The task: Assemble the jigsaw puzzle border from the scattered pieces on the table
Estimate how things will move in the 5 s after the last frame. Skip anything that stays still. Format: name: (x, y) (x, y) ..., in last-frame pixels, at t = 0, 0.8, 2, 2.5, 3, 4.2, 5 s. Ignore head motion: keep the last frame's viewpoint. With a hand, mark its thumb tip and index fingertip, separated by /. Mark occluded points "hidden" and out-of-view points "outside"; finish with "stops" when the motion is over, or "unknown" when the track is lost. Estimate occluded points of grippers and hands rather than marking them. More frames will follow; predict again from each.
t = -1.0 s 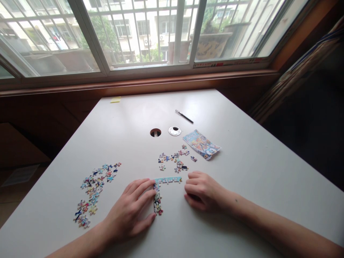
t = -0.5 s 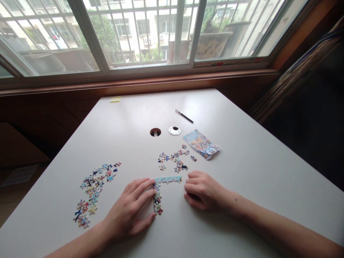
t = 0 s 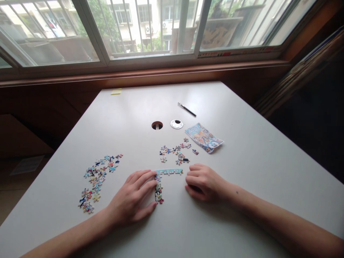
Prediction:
right hand: (188, 185)/(197, 190) (188, 185)/(197, 190) (187, 186)/(197, 190) (187, 185)/(197, 190) (188, 186)/(197, 190) (188, 185)/(197, 190) (189, 172)/(181, 164)

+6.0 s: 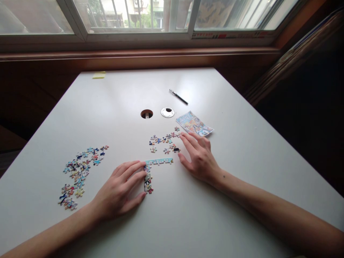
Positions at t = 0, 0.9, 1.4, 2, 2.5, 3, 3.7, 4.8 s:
right hand: (181, 153)/(179, 136) (183, 151)/(185, 138) (191, 152)/(189, 135) (187, 152)/(180, 138) (187, 152)/(179, 140) (186, 152)/(178, 142) (187, 152)/(178, 143) (186, 151)/(183, 137)

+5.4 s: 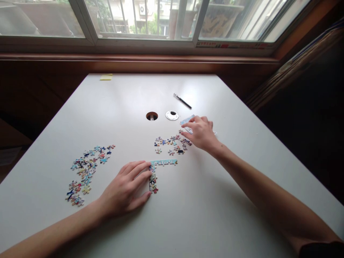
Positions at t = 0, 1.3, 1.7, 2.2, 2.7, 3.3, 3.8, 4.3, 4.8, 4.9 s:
dark multicolored puzzle piece: (181, 131) (182, 128) (181, 134) (188, 158) (190, 164) (190, 164) (191, 165) (193, 148) hidden hidden
right hand: (184, 132)/(184, 129) (182, 130)/(183, 129) (182, 136)/(182, 133) (192, 160)/(189, 157) (197, 161)/(192, 159) (202, 162)/(191, 158) (193, 169)/(191, 164) (196, 151)/(195, 149) (171, 153)/(173, 151) (169, 153)/(170, 151)

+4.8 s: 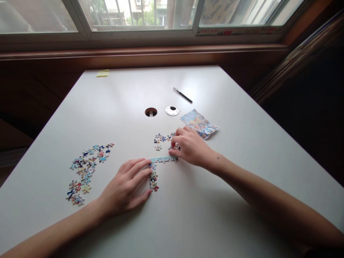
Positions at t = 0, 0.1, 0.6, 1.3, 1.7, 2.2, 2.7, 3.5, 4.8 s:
pale blue patterned puzzle edge piece: (171, 149) (169, 148) (169, 148) (169, 148) (165, 159) (153, 202) (153, 202) (152, 196) (154, 196)
right hand: (170, 150)/(173, 148) (169, 150)/(170, 148) (174, 148)/(176, 147) (173, 149)/(173, 150) (169, 160)/(168, 160) (161, 192)/(159, 195) (160, 198)/(160, 201) (157, 192)/(160, 196) (187, 169)/(185, 171)

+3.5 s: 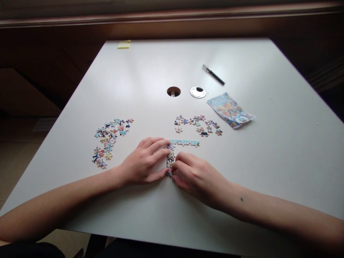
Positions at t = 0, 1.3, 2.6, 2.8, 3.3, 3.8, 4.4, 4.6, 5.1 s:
left hand: (166, 168)/(172, 154) (165, 165)/(171, 154) (163, 166)/(172, 153) (161, 165)/(171, 154) (160, 161)/(160, 162) (160, 162)/(150, 171) (160, 164)/(149, 172) stops
right hand: (175, 172)/(178, 176) (210, 156)/(208, 158) (209, 157)/(217, 164) (210, 158)/(221, 166) (218, 165)/(232, 164) stops

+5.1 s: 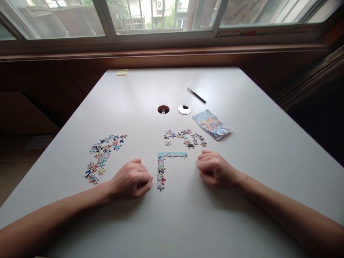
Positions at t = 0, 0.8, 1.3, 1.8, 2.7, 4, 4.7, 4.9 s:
left hand: (149, 178)/(137, 188) (150, 176)/(140, 187) (150, 178)/(139, 189) (150, 178)/(139, 188) (150, 178)/(138, 187) (149, 178)/(139, 188) (169, 133)/(174, 135) (170, 131)/(172, 133)

